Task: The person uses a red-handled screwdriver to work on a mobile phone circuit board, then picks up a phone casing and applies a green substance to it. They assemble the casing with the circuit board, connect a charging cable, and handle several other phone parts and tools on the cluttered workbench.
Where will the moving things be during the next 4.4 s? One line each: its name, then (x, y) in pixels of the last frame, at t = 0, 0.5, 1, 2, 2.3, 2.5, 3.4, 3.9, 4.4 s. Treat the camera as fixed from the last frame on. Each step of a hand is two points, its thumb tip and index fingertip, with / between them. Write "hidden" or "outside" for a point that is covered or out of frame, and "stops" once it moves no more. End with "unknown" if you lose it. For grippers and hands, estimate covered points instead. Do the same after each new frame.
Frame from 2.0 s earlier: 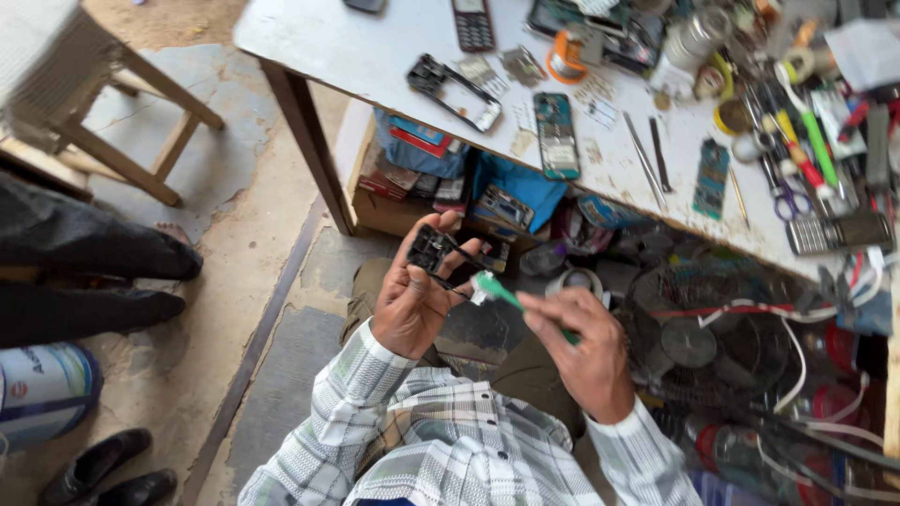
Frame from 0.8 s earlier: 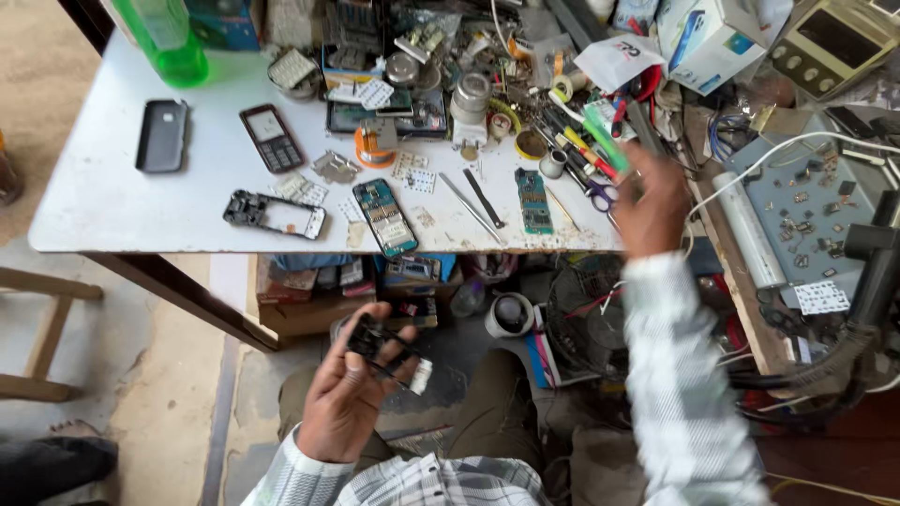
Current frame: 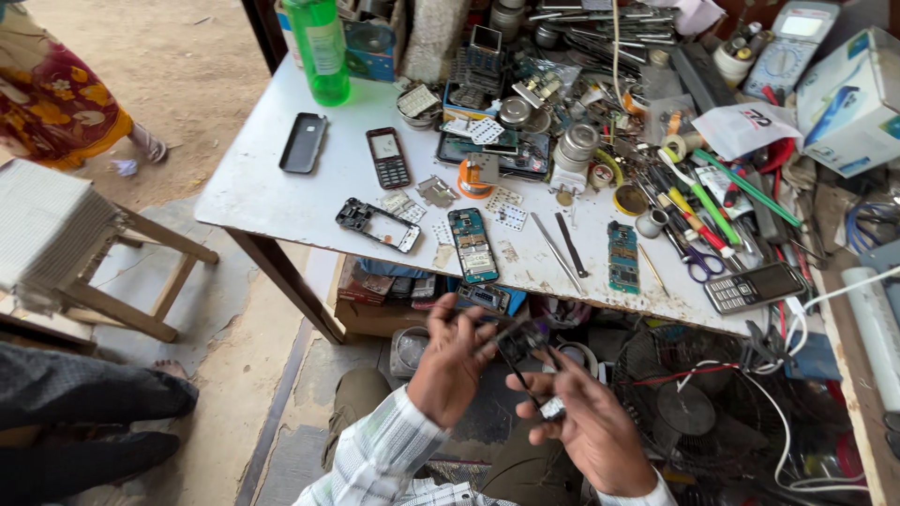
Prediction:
black phone rear casing: (527, 354) (554, 398) (532, 398) (482, 398) (499, 407) (512, 411) (536, 420) (531, 417) (535, 430)
teal circuit board in phone front: (472, 245) (474, 245) (473, 354) (466, 392) (485, 399) (498, 404) (524, 413) (525, 405) hidden
left hand: (465, 314)/(453, 288) (476, 260)/(433, 260) (470, 370)/(480, 323) (464, 412)/(482, 355) (480, 418)/(503, 362) (495, 428)/(516, 373) (519, 440)/(540, 391) (523, 423)/(537, 390) (529, 432)/(543, 414)
right hand: (567, 376)/(535, 349) (600, 417)/(553, 400) (519, 342)/(489, 315) (483, 441)/(488, 387) (501, 449)/(506, 394) (512, 455)/(519, 402) (534, 468)/(533, 430) (527, 448)/(549, 409) (544, 434)/(552, 420)

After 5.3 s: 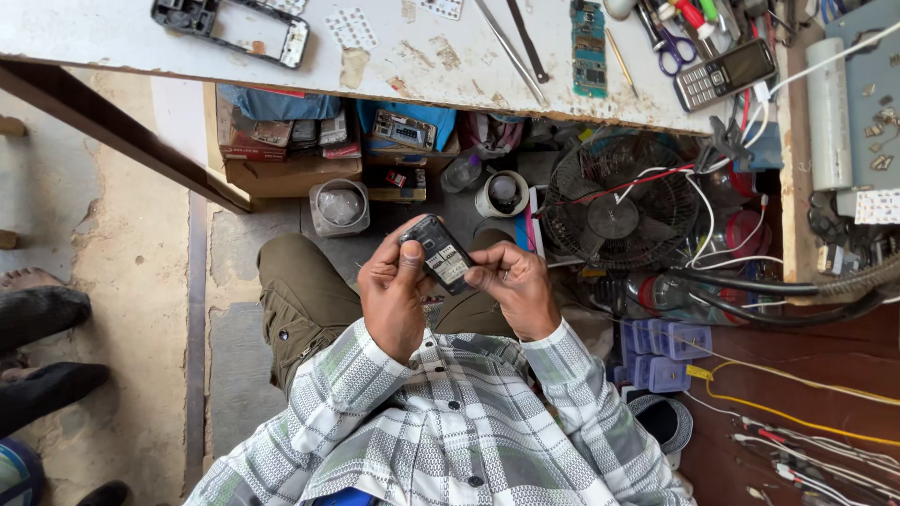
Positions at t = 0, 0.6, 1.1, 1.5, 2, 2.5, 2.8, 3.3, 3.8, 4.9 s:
black phone rear casing: (442, 256) (434, 243) (425, 241) (451, 264) (452, 268) (453, 265) (447, 270) (445, 275) (456, 275) (460, 262)
left hand: (410, 241)/(427, 221) (427, 257)/(420, 219) (435, 266)/(373, 217) (436, 257)/(441, 242) (436, 259)/(439, 250) (440, 265)/(431, 248) (444, 275)/(436, 264) (448, 281)/(445, 268) (425, 266)/(433, 259) (433, 259)/(436, 241)
right hand: (466, 270)/(468, 258) (457, 276)/(467, 254) (453, 278)/(466, 252) (454, 285)/(480, 250) (458, 277)/(469, 264) (476, 281)/(484, 257) (466, 273)/(476, 264) (457, 278)/(464, 271) (461, 285)/(475, 259) (494, 279)/(503, 261)

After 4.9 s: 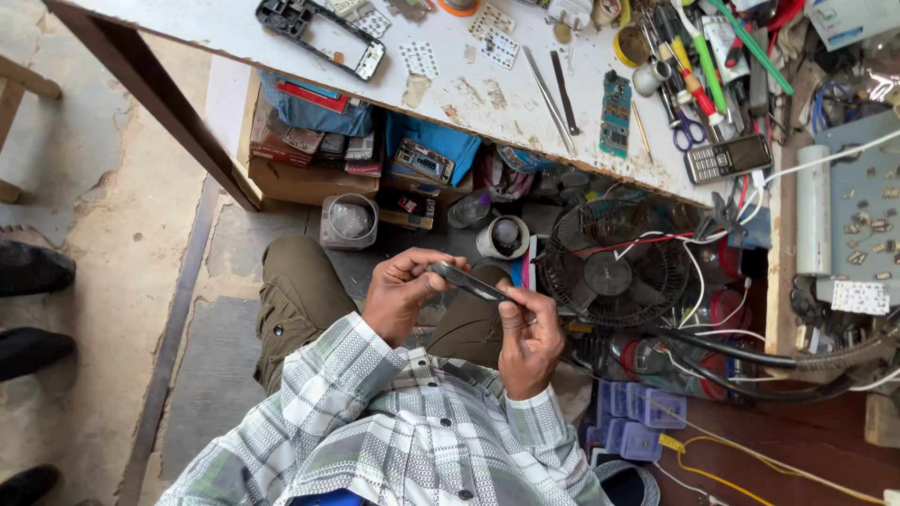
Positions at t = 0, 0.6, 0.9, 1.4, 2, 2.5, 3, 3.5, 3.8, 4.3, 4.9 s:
black phone rear casing: (468, 282) (475, 303) (479, 307) (479, 306) (479, 299) (483, 298) (470, 298) (468, 295) (472, 274) (482, 295) (464, 294)
left hand: (443, 276)/(449, 259) (474, 305)/(476, 295) (469, 305)/(470, 297) (468, 305)/(471, 300) (466, 301)/(473, 280) (474, 311)/(479, 283) (464, 310)/(470, 275) (460, 298)/(470, 276) (448, 279)/(457, 236) (474, 333)/(476, 287) (479, 317)/(478, 261)
right hand: (499, 303)/(509, 288) (489, 312)/(500, 301) (484, 309)/(491, 299) (483, 309)/(494, 300) (491, 305)/(509, 276) (516, 305)/(516, 291) (507, 300)/(512, 292) (488, 295)/(493, 288) (487, 293)/(492, 264) (506, 291)/(515, 250) (480, 295)/(479, 253)

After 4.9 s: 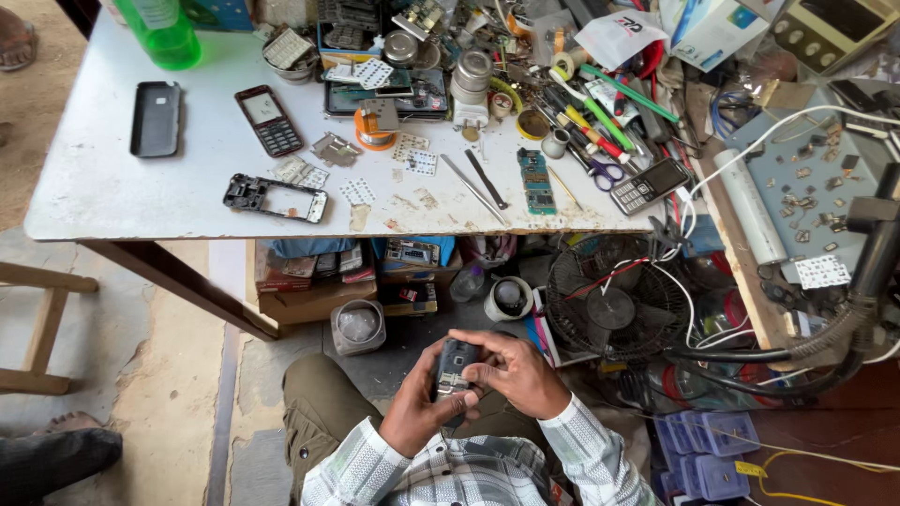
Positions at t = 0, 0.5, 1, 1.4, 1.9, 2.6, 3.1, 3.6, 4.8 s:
black phone rear casing: (456, 374) (394, 363) (409, 310) (434, 295) (427, 213) (423, 201) stops
left hand: (472, 394)/(459, 340) (394, 350)/(396, 331) (363, 304)/(379, 260) (395, 285)/(406, 241) (362, 314)/(373, 290) (400, 329)/(419, 318) (398, 326)/(442, 323) (461, 395)/(465, 340) (373, 362)/(366, 324)
right hand: (468, 372)/(458, 332) (463, 322)/(453, 309) (423, 362)/(451, 303) (441, 346)/(468, 297) (442, 247)/(466, 201) (483, 334)/(470, 315) (423, 411)/(423, 358) (446, 391)/(445, 331) (606, 222)/(698, 132)

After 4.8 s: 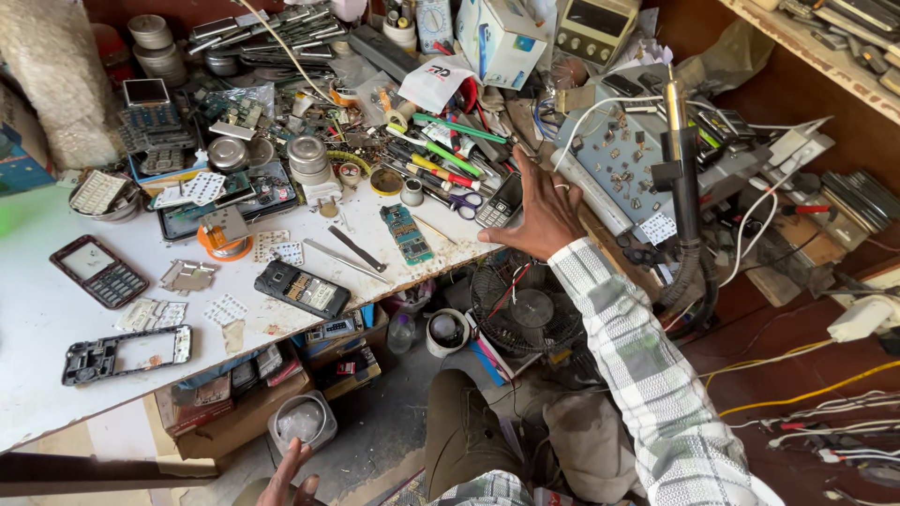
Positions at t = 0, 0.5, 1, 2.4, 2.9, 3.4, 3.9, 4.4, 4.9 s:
silver and black keypad phone: (502, 202) (508, 196) (532, 241) (453, 379) (454, 380) (454, 380) (454, 379) (458, 372) (478, 314)
white charging cable: hidden hidden hidden (484, 357) (484, 356) (484, 357) (485, 356) (535, 314) (559, 292)
left hand: (316, 464)/(295, 428) (317, 474)/(299, 439) (383, 450)/(366, 399) (465, 410)/(449, 356) (466, 409)/(448, 358) (466, 411)/(448, 357) (466, 413)/(447, 355) (466, 405)/(450, 343) (474, 384)/(436, 304)
right hand: (483, 243)/(524, 145) (485, 231)/(528, 140) (515, 294)/(550, 182) (489, 391)/(494, 340) (478, 373)/(480, 349) (480, 374)/(480, 351) (482, 378)/(485, 337) (460, 435)/(469, 347) (474, 363)/(481, 294)

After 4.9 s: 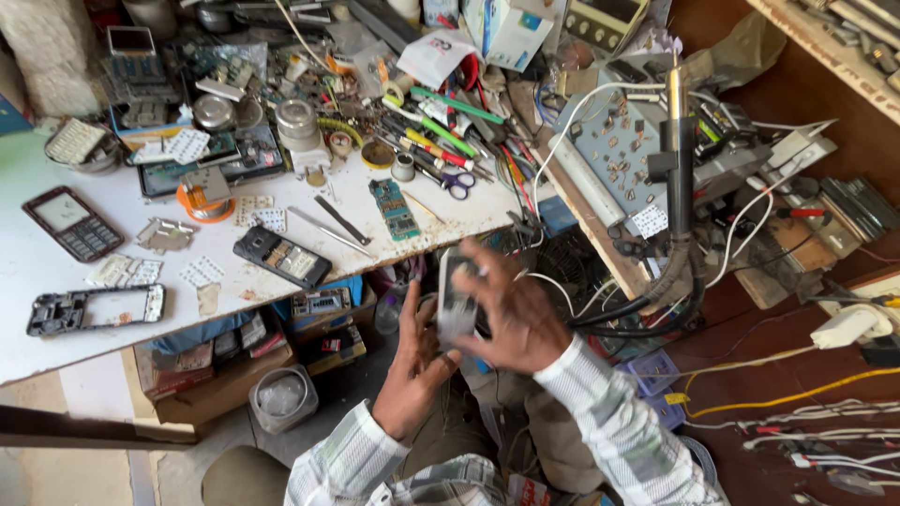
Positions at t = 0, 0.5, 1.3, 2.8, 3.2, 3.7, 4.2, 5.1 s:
silver and black keypad phone: (458, 295) (495, 179) (492, 177) (486, 181) stops
white charging cable: (541, 278) (535, 250) hidden (515, 181) stops
dark red phone front cover: (72, 224) (72, 224) (72, 224) (46, 195) (48, 192) (41, 190) (50, 180) (31, 186)
left hand: (449, 364)/(417, 282) (384, 429)/(368, 374) (342, 454)/(320, 405) (113, 199)/(0, 178) (88, 224)/outside (73, 232)/outside (10, 206)/(27, 180) (44, 223)/(13, 188)
right hand: (450, 343)/(460, 272) (482, 221)/(502, 128) (478, 216)/(490, 126) (391, 390)/(387, 372) (407, 376)/(399, 338) (412, 373)/(405, 341) (419, 369)/(419, 342) (333, 412)/(322, 381)

